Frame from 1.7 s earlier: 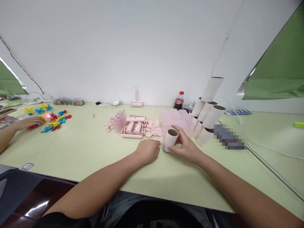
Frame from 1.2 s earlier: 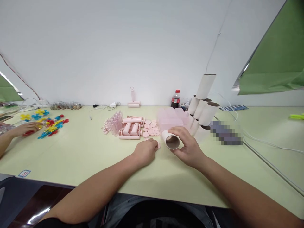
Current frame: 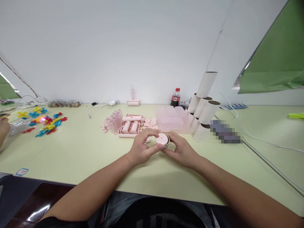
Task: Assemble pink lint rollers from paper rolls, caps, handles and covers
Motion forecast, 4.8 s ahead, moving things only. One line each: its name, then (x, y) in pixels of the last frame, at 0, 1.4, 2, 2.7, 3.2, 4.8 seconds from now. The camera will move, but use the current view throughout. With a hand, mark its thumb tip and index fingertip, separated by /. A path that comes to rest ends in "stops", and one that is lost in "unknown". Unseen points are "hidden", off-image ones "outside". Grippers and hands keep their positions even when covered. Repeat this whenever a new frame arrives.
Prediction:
left hand: (163, 145)/(158, 138) (165, 148)/(168, 138) (168, 157)/(166, 129) (168, 147)/(165, 137) (167, 147)/(164, 140) unknown
right hand: (163, 148)/(159, 137) (162, 147)/(160, 137) (168, 140)/(165, 129) (165, 139)/(162, 137) (161, 147)/(158, 137) (163, 146)/(163, 138)

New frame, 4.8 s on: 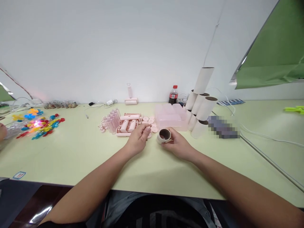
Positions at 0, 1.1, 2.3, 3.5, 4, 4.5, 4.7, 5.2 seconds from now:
pink round end cap: hidden (159, 134) (163, 135) (164, 137) (163, 137) (163, 138) (163, 138) (167, 132)
pink roller frame: (130, 117) (130, 117) (130, 117) (130, 117) (133, 116) (133, 116) (133, 115) (143, 104)
right hand: (162, 144)/(161, 136) (162, 145)/(160, 137) (160, 145)/(159, 138) (164, 137)/(162, 133) (163, 136)/(161, 133) (163, 137)/(161, 134) (163, 137)/(161, 134) (169, 130)/(164, 131)

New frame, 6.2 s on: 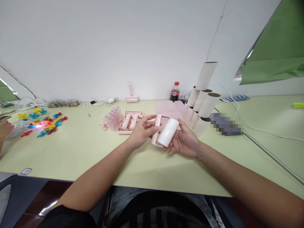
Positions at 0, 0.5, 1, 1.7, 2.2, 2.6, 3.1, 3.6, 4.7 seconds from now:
white paper roll: (168, 132) (170, 134) (166, 142) (166, 144) (166, 144) (165, 146) (167, 147) (165, 150) (164, 153)
pink roller frame: (157, 130) (163, 130) (160, 139) (160, 140) (160, 142) (160, 142) (161, 143) (160, 145) (159, 145)
left hand: (160, 127)/(157, 117) (163, 134)/(163, 119) (166, 142)/(170, 129) (166, 144)/(169, 131) (167, 146)/(170, 132) (168, 144)/(169, 133) (167, 148)/(171, 133) (166, 146)/(169, 136) (168, 148)/(168, 139)
right hand: (176, 120)/(157, 132) (176, 121)/(162, 125) (168, 127)/(157, 135) (169, 127)/(158, 139) (167, 130)/(159, 140) (169, 130)/(157, 143) (168, 133)/(161, 146) (166, 134)/(159, 149) (165, 139)/(160, 154)

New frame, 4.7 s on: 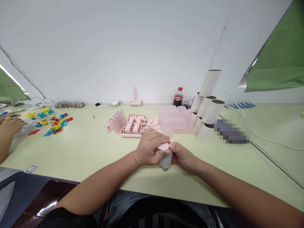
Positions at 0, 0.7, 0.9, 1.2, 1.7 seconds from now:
left hand: (171, 153)/(171, 143) (169, 151)/(173, 138) (169, 151)/(174, 138) (169, 150)/(176, 139) (169, 150)/(175, 137)

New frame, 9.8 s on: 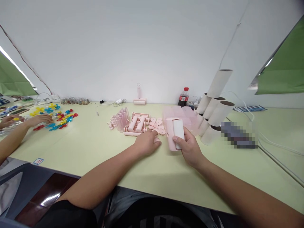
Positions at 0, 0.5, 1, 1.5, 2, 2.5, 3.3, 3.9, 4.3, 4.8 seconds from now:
white paper roll: (179, 133) (177, 134) (178, 133) (178, 133) (179, 133) (178, 133) (174, 134) (174, 140) stops
pink roller frame: (171, 134) (169, 135) (170, 135) (170, 135) (171, 135) (170, 135) (167, 136) (171, 145) (173, 145) (177, 147)
pink round end cap: (156, 139) (158, 144) (160, 132) (160, 132) (159, 134) (160, 143) (157, 140) (157, 140) hidden hidden
left hand: (160, 142)/(157, 137) (162, 146)/(156, 143) (163, 134)/(162, 132) (166, 134)/(158, 132) (163, 131)/(159, 134) (162, 147)/(160, 145) (144, 119)/(146, 120) (156, 129)/(158, 131) (162, 138)/(164, 140) (163, 139)/(165, 142)
right hand: (173, 135)/(172, 129) (172, 136)/(171, 130) (173, 136)/(172, 129) (173, 136)/(172, 129) (173, 136)/(172, 129) (173, 136)/(172, 128) (170, 137)/(169, 129) (180, 146)/(169, 139) (180, 145)/(170, 136) (231, 118)/(227, 113)

